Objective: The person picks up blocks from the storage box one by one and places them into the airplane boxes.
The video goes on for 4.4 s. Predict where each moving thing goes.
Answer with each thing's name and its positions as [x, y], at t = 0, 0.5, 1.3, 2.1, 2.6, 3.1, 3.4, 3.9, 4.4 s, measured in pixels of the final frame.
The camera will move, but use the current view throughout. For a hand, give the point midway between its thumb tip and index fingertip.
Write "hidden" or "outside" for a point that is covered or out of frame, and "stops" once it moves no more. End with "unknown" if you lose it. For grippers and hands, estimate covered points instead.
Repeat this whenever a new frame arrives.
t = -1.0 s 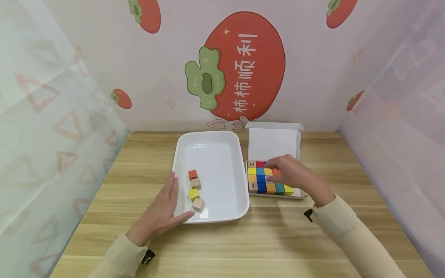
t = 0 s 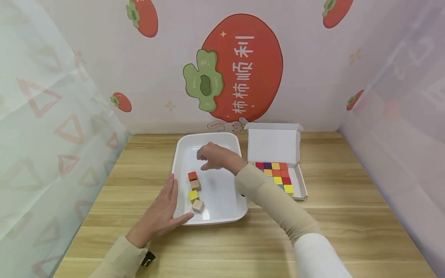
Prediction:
red-orange block: [193, 176] [193, 176] [193, 171] [249, 160] [289, 163] [293, 168] [292, 168] [291, 167] hidden
right hand: [199, 167] [194, 178] [194, 173] [249, 164] [292, 166] [295, 170] [293, 171] [293, 173] [274, 167]

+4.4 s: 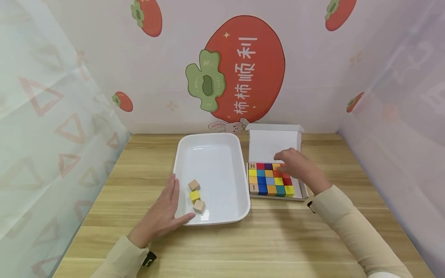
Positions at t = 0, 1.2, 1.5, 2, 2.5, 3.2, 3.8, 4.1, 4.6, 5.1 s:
plain wooden block: [194, 185] [194, 185] [194, 185] [194, 184] [199, 177] [268, 162] [296, 169] [295, 172] stops
right hand: [276, 168] [200, 177] [195, 180] [193, 187] [199, 179] [268, 167] [296, 173] [297, 175] [295, 179] [278, 174]

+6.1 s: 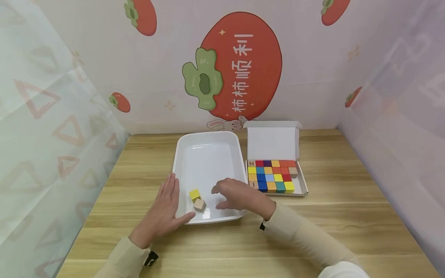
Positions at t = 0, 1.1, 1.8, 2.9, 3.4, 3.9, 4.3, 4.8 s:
plain wooden block: [200, 204] [199, 203] [241, 186] [297, 177] stops
right hand: [213, 203] [200, 209] [240, 191] [298, 179] [296, 182] [272, 175] [233, 171] [203, 180]

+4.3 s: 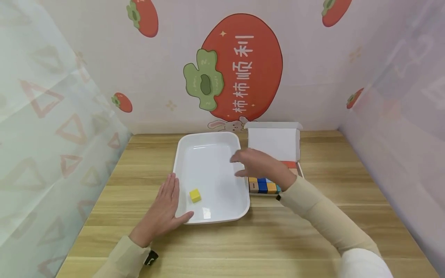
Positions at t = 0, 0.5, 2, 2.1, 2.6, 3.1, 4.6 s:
yellow block: [195, 195] [195, 195] [221, 177] [229, 175] [275, 175] [300, 184] [298, 187]
right hand: [233, 172] [203, 180] [223, 179] [231, 179] [278, 178] [303, 186] [300, 184]

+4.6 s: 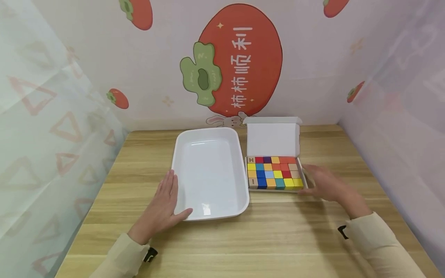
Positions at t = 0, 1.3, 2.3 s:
yellow block: [289, 183] [290, 175] [290, 158]
red-orange block: [291, 160] [293, 153] [294, 140]
plain wooden block: [293, 167] [294, 160] [295, 146]
plain wooden block: [295, 175] [296, 167] [296, 151]
yellow block: [298, 183] [299, 175] [298, 158]
white cardboard mailer box: [274, 160] [276, 152] [278, 138]
right hand: [300, 180] [296, 171] unknown

